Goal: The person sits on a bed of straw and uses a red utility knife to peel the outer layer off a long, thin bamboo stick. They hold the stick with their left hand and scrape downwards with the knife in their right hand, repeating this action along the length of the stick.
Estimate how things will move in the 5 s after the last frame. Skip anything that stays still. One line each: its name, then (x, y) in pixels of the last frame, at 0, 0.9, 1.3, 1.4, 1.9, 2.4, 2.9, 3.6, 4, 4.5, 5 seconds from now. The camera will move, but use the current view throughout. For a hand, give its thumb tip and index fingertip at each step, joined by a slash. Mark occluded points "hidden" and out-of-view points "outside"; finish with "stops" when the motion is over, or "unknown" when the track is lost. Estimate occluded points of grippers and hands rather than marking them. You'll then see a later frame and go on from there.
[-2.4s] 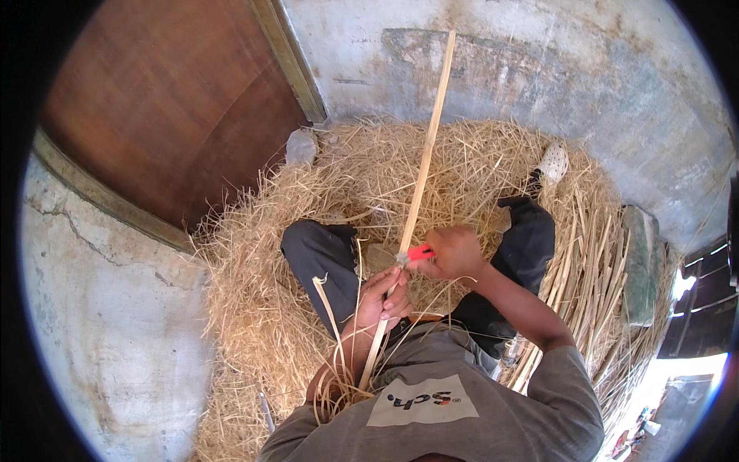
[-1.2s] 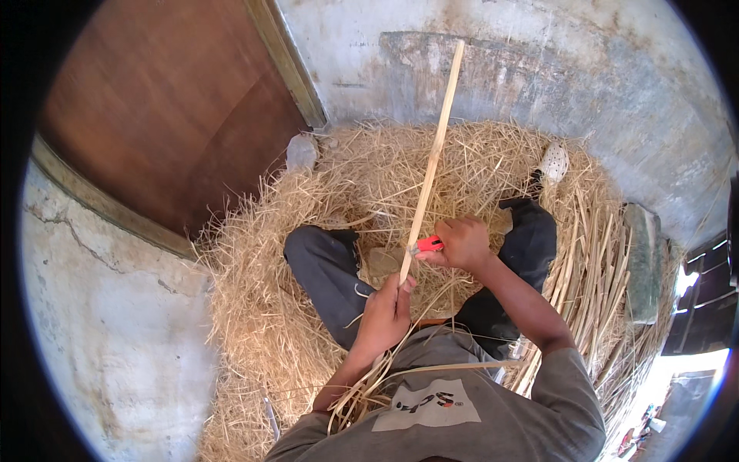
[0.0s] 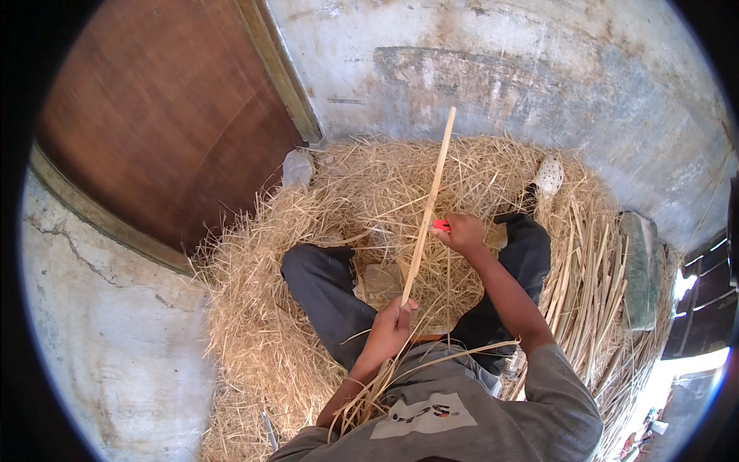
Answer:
long thin bamboo stick: (420, 245) (384, 226) (409, 230) (415, 230) (418, 240) (411, 242) (412, 239) (421, 248) (430, 234) (413, 245) (408, 244)
red utility knife: (442, 226) (477, 196) (417, 261) (426, 233) (437, 213) (422, 279) (419, 269) (446, 241) (454, 216) (420, 280) (413, 275)
left hand: (408, 306)/(411, 305) (378, 298)/(388, 299) (396, 297)/(407, 299) (400, 305)/(409, 307) (404, 309)/(410, 306) (404, 296)/(413, 294) (402, 298)/(409, 293) (409, 303)/(418, 297) (413, 316)/(426, 313) (396, 306)/(407, 306) (393, 317)/(395, 313)
right hand: (430, 230)/(450, 225) (472, 193)/(480, 203) (411, 267)/(427, 255) (419, 240)/(439, 234) (433, 211)/(440, 227) (417, 280)/(432, 271) (408, 282)/(433, 265) (433, 237)/(443, 250) (435, 213)/(442, 225) (410, 281)/(436, 272) (401, 287)/(432, 272)

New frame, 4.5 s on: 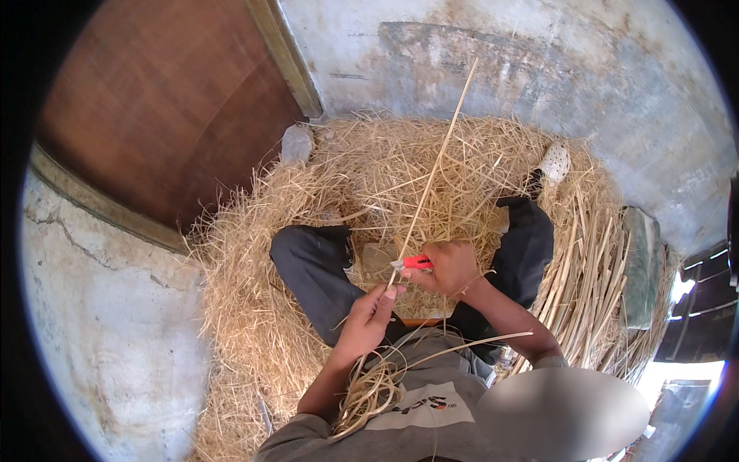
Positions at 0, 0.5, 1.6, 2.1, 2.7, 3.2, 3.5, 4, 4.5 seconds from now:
red utility knife: (418, 263) (411, 258) (412, 272) (418, 240) (429, 241) (405, 290) (405, 283) (407, 292) (425, 254)
left hand: (392, 291)/(404, 290) (388, 302)/(391, 297) (387, 299)/(403, 299) (389, 306)/(402, 301) (386, 305)/(400, 302) (386, 312)/(398, 301) (384, 315)/(394, 305) (390, 316)/(402, 306) (390, 317)/(400, 305)
right hand: (408, 264)/(436, 256) (398, 270)/(431, 256) (400, 279)/(432, 264) (403, 249)/(432, 234) (416, 245)/(444, 248) (394, 296)/(420, 277) (396, 288)/(427, 275) (398, 296)/(424, 283) (403, 273)/(432, 263)

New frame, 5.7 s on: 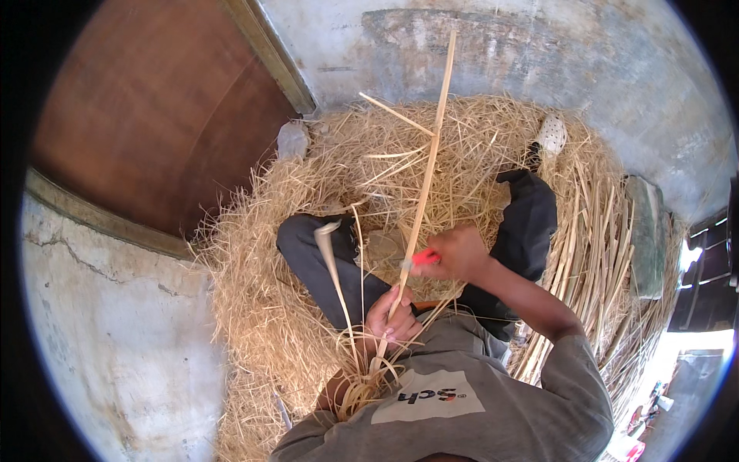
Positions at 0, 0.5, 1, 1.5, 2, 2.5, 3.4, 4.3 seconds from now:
long thin bamboo stick: (420, 211) (423, 211) (444, 220) (434, 209) (419, 199) (428, 211) (425, 205) (421, 207)
red utility knife: (426, 258) (439, 221) (469, 162) (462, 176) (430, 245) (457, 164) (431, 258) (444, 171)
left hand: (392, 287)/(402, 302) (395, 290)/(401, 306) (411, 303)/(417, 320) (402, 293)/(415, 315) (392, 288)/(409, 308) (397, 300)/(411, 316) (405, 288)/(415, 307) (403, 292)/(411, 309)
right hand: (415, 273)/(441, 254) (421, 245)/(452, 229) (452, 172)/(478, 165) (462, 159)/(472, 196) (416, 265)/(447, 247) (438, 180)/(464, 174) (416, 271)/(447, 254) (448, 152)/(453, 183)

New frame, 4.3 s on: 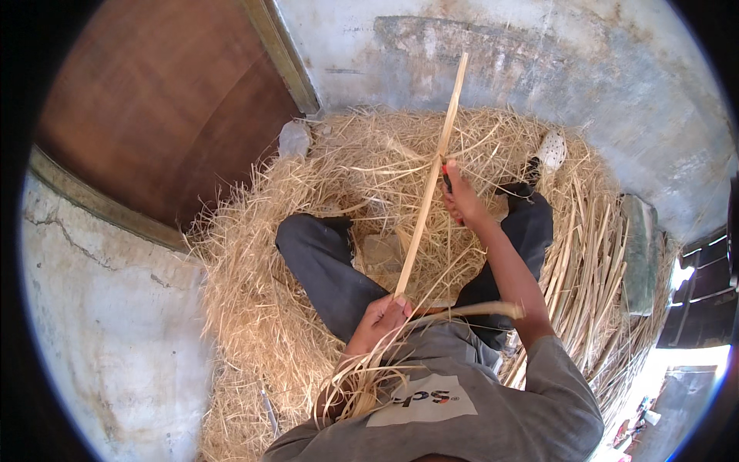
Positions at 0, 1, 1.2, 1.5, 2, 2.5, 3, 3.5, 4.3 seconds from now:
long thin bamboo stick: (424, 214) (419, 218) (414, 215) (410, 211) (413, 205) (420, 208) (404, 182) (405, 157) (384, 144)
red utility knife: (447, 180) (432, 231) (413, 276) (410, 269) (421, 250) (451, 165) (419, 189) (437, 128) (505, 103)
left hand: (402, 297)/(408, 314) (400, 302)/(406, 313) (396, 304)/(402, 315) (394, 306)/(399, 317) (396, 310)/(399, 318) (402, 312)/(405, 321) (394, 278)/(396, 288) (382, 345)/(388, 318) (260, 281)/(250, 263)
right hand: (452, 162)/(454, 193) (412, 252)/(439, 246) (403, 274)/(433, 265) (403, 269)/(428, 260) (404, 274)/(435, 254) (429, 174)/(447, 167) (401, 186)/(404, 208) (410, 132)/(414, 144) (476, 81)/(478, 97)

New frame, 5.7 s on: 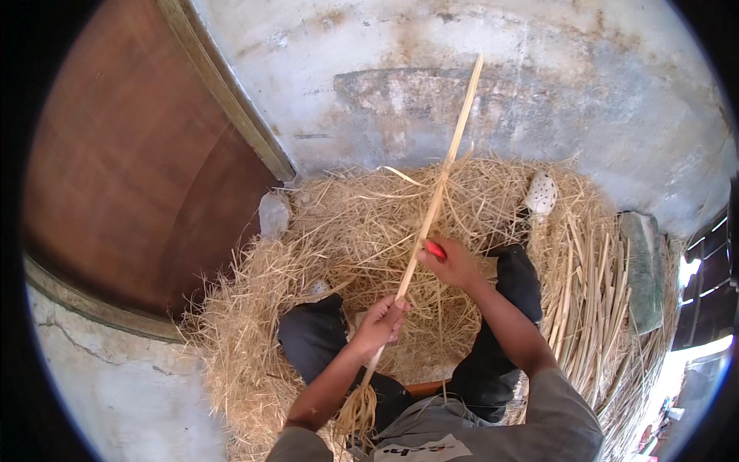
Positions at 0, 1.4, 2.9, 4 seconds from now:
long thin bamboo stick: (420, 243) (390, 284) (388, 266) (394, 274)
red utility knife: (435, 249) (401, 293) (402, 305) (410, 274)
left hand: (401, 298)/(406, 308) (386, 327)/(385, 330) (392, 316)/(396, 313) (391, 326)/(396, 330)
right hand: (419, 254)/(432, 252) (392, 306)/(417, 289) (393, 316)/(417, 297) (396, 288)/(419, 278)

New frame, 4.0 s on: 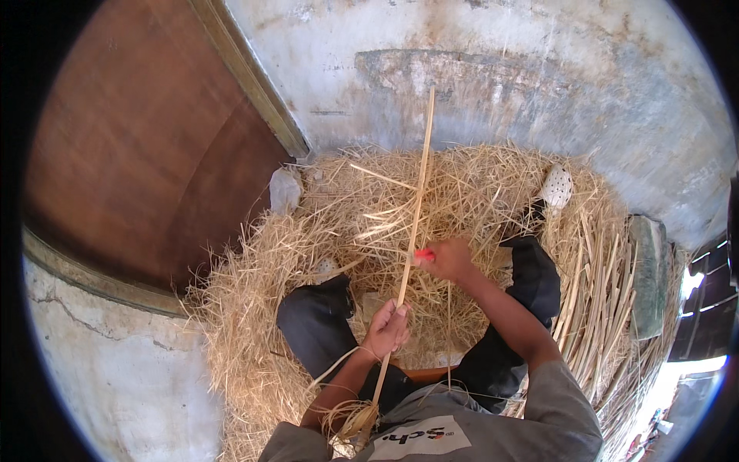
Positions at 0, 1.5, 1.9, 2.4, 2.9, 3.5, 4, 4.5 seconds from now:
red utility knife: (425, 255) (428, 241) (415, 270) (444, 224) (422, 265) (420, 255) (451, 218) (436, 238)
left hand: (403, 307)/(408, 311) (405, 311)/(404, 309) (404, 304)/(404, 302) (412, 317)/(412, 313) (406, 303)/(407, 299) (405, 307)/(403, 302) (414, 316)/(412, 310) (404, 306)/(404, 295)
right hand: (410, 269)/(433, 260) (410, 259)/(431, 252) (404, 279)/(428, 263) (432, 227)/(452, 227) (411, 269)/(435, 267) (407, 269)/(430, 257) (437, 224)/(455, 224) (422, 242)/(440, 247)

